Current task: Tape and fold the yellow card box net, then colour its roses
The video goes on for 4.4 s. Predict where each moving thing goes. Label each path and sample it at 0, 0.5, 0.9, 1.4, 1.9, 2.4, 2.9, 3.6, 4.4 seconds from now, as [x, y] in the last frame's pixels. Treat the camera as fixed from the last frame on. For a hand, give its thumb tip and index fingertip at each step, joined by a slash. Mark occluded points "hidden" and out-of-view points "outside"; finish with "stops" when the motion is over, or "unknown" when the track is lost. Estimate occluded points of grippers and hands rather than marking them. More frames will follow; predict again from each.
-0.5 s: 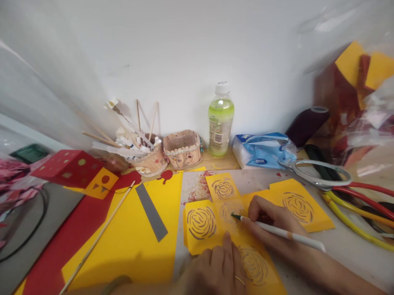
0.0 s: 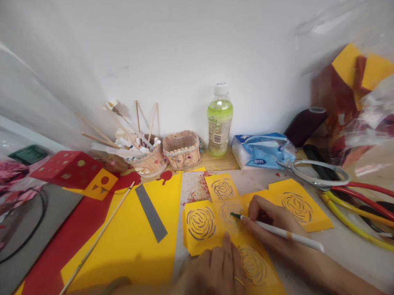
white marker with green tip: [277, 231] [277, 233] [314, 285] [308, 251] [297, 250] [296, 250] [296, 251] [300, 266] [307, 264]
yellow card box net with rose cut-outs: [232, 211] [232, 211] [237, 216] [239, 204] stops
left hand: [233, 257]/[235, 245] [232, 258]/[235, 245] [233, 266]/[236, 246] [231, 257]/[236, 240] [242, 273]/[241, 259] stops
right hand: [245, 215]/[257, 227] [244, 220]/[256, 228] [269, 257]/[296, 278] [261, 232]/[281, 244] [253, 237]/[269, 247] [255, 236]/[272, 246] [253, 236]/[271, 246] [258, 253]/[275, 261] [261, 250]/[281, 258]

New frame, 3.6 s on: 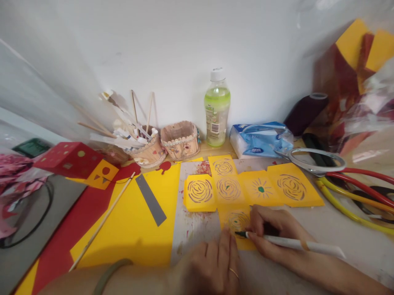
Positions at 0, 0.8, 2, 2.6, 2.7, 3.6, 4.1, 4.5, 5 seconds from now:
white marker with green tip: [289, 243] [297, 241] [297, 239] [303, 225] [304, 220] [278, 224] [279, 224] [282, 225] [289, 224]
right hand: [252, 233]/[266, 240] [255, 230]/[273, 237] [255, 230]/[274, 237] [257, 208]/[277, 221] [258, 202]/[274, 217] [242, 211]/[255, 222] [244, 211]/[257, 222] [245, 211]/[260, 222] [251, 210]/[263, 221]

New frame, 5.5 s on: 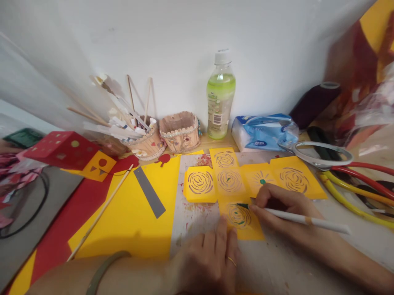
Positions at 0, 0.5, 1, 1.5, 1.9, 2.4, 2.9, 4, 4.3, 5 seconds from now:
white marker with green tip: [293, 218] [295, 218] [299, 220] [289, 218] [285, 219] [284, 219] [301, 215] [290, 228] [285, 232] [280, 230]
right hand: [251, 204]/[263, 214] [250, 205]/[265, 216] [255, 206]/[272, 217] [248, 205]/[262, 216] [245, 206]/[259, 216] [245, 206]/[258, 217] [254, 200]/[271, 210] [244, 213]/[261, 222] [242, 218]/[255, 229] [240, 218]/[253, 228]

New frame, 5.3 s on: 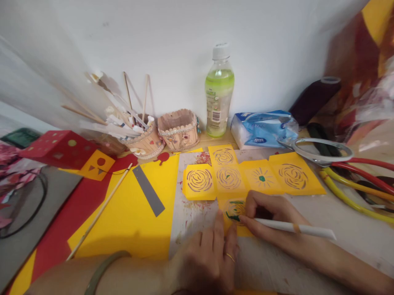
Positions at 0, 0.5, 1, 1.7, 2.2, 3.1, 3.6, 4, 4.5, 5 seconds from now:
white marker with green tip: [282, 226] [288, 222] [306, 219] [305, 218] [311, 224] [230, 170] [226, 174] [227, 173] stops
left hand: [236, 241]/[234, 223] [234, 241]/[233, 225] [236, 240]/[234, 225] [238, 243]/[235, 226] [237, 241]/[236, 225] [233, 236]/[232, 225] [230, 230]/[230, 224] stops
right hand: [241, 214]/[254, 224] [245, 209]/[263, 220] [259, 206]/[279, 217] [259, 205]/[277, 214] [261, 212]/[281, 221] [210, 173]/[217, 173] [208, 176]/[214, 178] [208, 176]/[214, 177] [208, 177]/[216, 179] [208, 174]/[217, 176]

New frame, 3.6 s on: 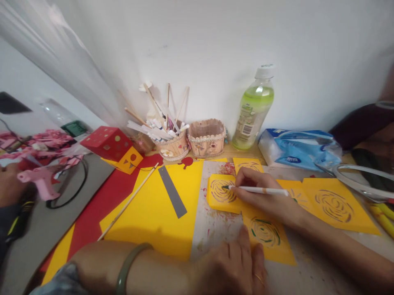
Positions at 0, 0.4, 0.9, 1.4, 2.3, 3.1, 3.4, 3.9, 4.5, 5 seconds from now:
white marker with green tip: [255, 190] [257, 190] [258, 190] [259, 189] [249, 194] [248, 192] [252, 194] [254, 195] [265, 185] [257, 183]
right hand: [235, 189]/[242, 192] [236, 189]/[243, 191] [236, 190]/[244, 194] [236, 187]/[246, 190] [229, 194]/[238, 197] [229, 191]/[236, 195] [230, 194]/[238, 196] [235, 195]/[242, 198] [244, 185]/[252, 187] [237, 181]/[244, 185]

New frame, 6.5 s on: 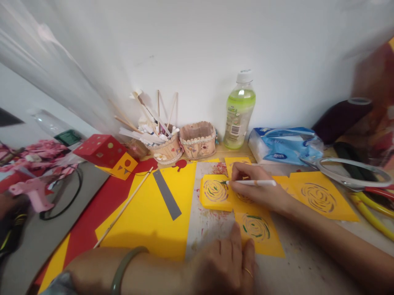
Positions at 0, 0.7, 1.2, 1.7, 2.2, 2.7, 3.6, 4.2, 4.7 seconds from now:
white marker with green tip: [249, 183] [250, 182] [257, 175] [248, 181] [246, 185] [249, 183] [253, 178] [253, 179] [249, 184]
right hand: [233, 184]/[238, 185] [235, 184]/[241, 186] [235, 176]/[243, 178] [227, 184]/[239, 187] [226, 187]/[240, 191] [231, 186]/[244, 189] [238, 183]/[249, 183] [236, 184]/[248, 186] [233, 186]/[245, 189]

